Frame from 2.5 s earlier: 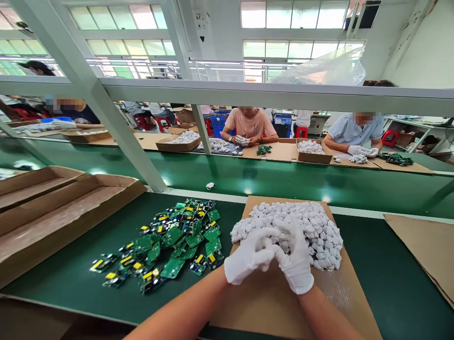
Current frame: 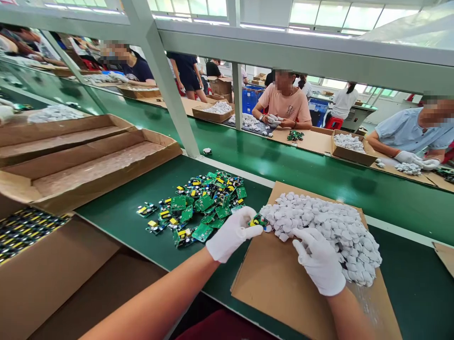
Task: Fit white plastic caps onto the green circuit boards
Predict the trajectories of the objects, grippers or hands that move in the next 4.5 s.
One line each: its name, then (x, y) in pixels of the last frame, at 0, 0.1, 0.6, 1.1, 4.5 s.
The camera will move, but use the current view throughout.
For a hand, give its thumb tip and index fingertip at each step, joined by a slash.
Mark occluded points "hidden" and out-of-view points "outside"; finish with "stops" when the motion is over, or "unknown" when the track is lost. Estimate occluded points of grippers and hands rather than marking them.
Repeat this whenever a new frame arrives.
green circuit board: (258, 223) (278, 232) (301, 273) (299, 286) (295, 231)
left hand: (263, 229)/(257, 224) (283, 234)/(279, 231) (302, 276)/(310, 273) (298, 289)/(310, 289) (294, 230)/(302, 225)
right hand: (301, 238)/(295, 230) (309, 236)/(302, 230) (316, 249)/(307, 243) (294, 236)/(290, 221) unknown

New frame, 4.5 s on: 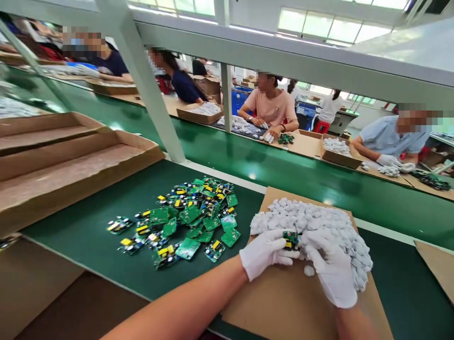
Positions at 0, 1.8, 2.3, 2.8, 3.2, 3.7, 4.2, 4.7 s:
green circuit board: (291, 241) hidden hidden (293, 249) (292, 240) (291, 247) (288, 253) (291, 251)

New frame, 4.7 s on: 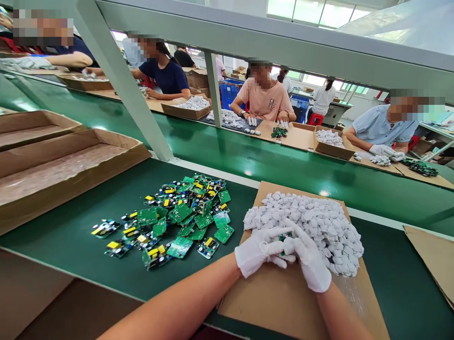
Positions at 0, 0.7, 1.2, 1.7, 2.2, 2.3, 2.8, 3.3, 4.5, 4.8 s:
green circuit board: (284, 244) (280, 235) (280, 234) (284, 238) hidden hidden (264, 176) (249, 180) stops
white plastic cap: hidden hidden hidden hidden (285, 233) (281, 227) (265, 201) (249, 177) stops
left hand: (289, 244)/(296, 234) (290, 240)/(291, 248) (288, 237)/(298, 237) (292, 254)/(297, 236) (282, 217)/(279, 200) (276, 194)/(267, 177) (266, 172)/(263, 169) (248, 198)/(255, 192) (233, 242)/(234, 220) (232, 234)/(235, 229)
right hand: (291, 235)/(284, 221) (287, 235)/(277, 229) (282, 240)/(276, 237) (285, 237)/(278, 229) (296, 237)/(293, 224) (289, 241)/(281, 229) (282, 241)/(276, 233) (285, 243)/(278, 238) (287, 247)/(281, 249) (286, 243)/(277, 232)

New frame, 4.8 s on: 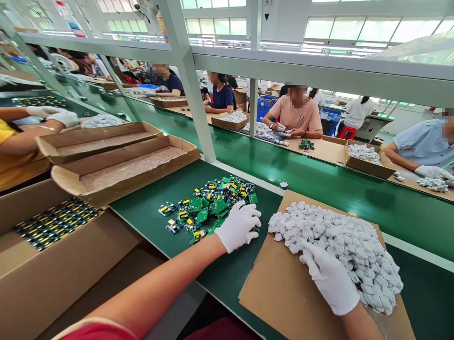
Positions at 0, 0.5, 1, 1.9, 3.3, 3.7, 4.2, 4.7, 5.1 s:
green circuit board: hidden (305, 245) (283, 187) (307, 227) (308, 232) (309, 236) stops
left hand: (258, 234)/(260, 229) (312, 234)/(312, 234) (284, 175)/(289, 183) (308, 223)/(310, 223) (313, 239)/(314, 238) (313, 239)/(316, 234) (316, 244)/(321, 245) (313, 240)/(314, 246) (317, 246)/(314, 251)
right hand: (309, 254)/(300, 241) (324, 246)/(326, 234) (330, 250)/(321, 258) (330, 245)/(329, 242) (332, 244)/(322, 237) unknown

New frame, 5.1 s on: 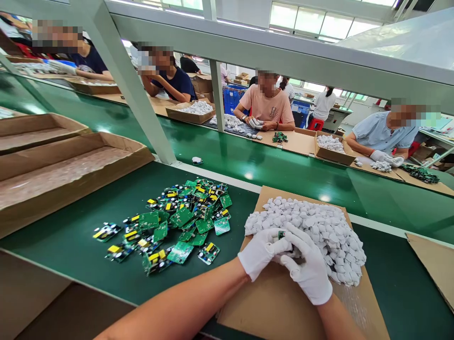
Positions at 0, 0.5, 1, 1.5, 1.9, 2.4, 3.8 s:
green circuit board: (284, 238) (292, 240) (286, 237) (289, 239) (292, 242) (291, 245) (289, 241)
left hand: (294, 244)/(291, 248) (294, 241)/(295, 249) (290, 238)/(291, 247) (293, 241)/(293, 245) (296, 247)/(301, 240) (289, 241)/(295, 244) (292, 242)/(301, 244)
right hand: (288, 250)/(285, 234) (289, 245)/(291, 224) (289, 250)/(288, 229) (287, 246)/(292, 223) (293, 240)/(285, 226) (295, 238)/(285, 226) (289, 245)/(279, 232)

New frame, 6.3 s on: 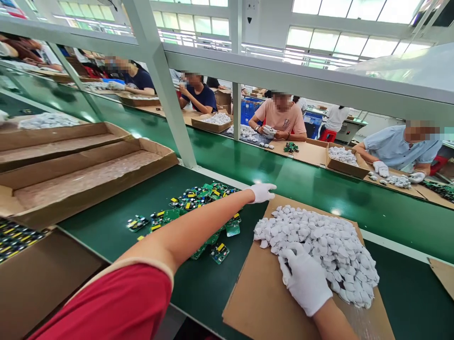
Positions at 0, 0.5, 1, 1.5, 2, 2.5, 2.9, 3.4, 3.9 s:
green circuit board: (233, 230) (233, 230) (248, 222) (295, 236) (279, 233) (286, 238) (293, 247) (293, 249) (294, 251)
left hand: (276, 196)/(277, 190) (227, 241)/(242, 223) (252, 235)/(256, 216) (289, 238)/(302, 233) (278, 218)/(288, 228) (284, 225)/(296, 228) (293, 241)/(300, 240) (293, 242)/(299, 242) (295, 244)/(300, 244)
right hand: (287, 259)/(285, 260) (287, 260)/(285, 253) (284, 270)/(287, 260) (297, 270)/(290, 257) (292, 270)/(285, 266) (311, 247)/(306, 245) (320, 247)/(310, 262) (320, 243)/(312, 249) (322, 243)/(310, 252)

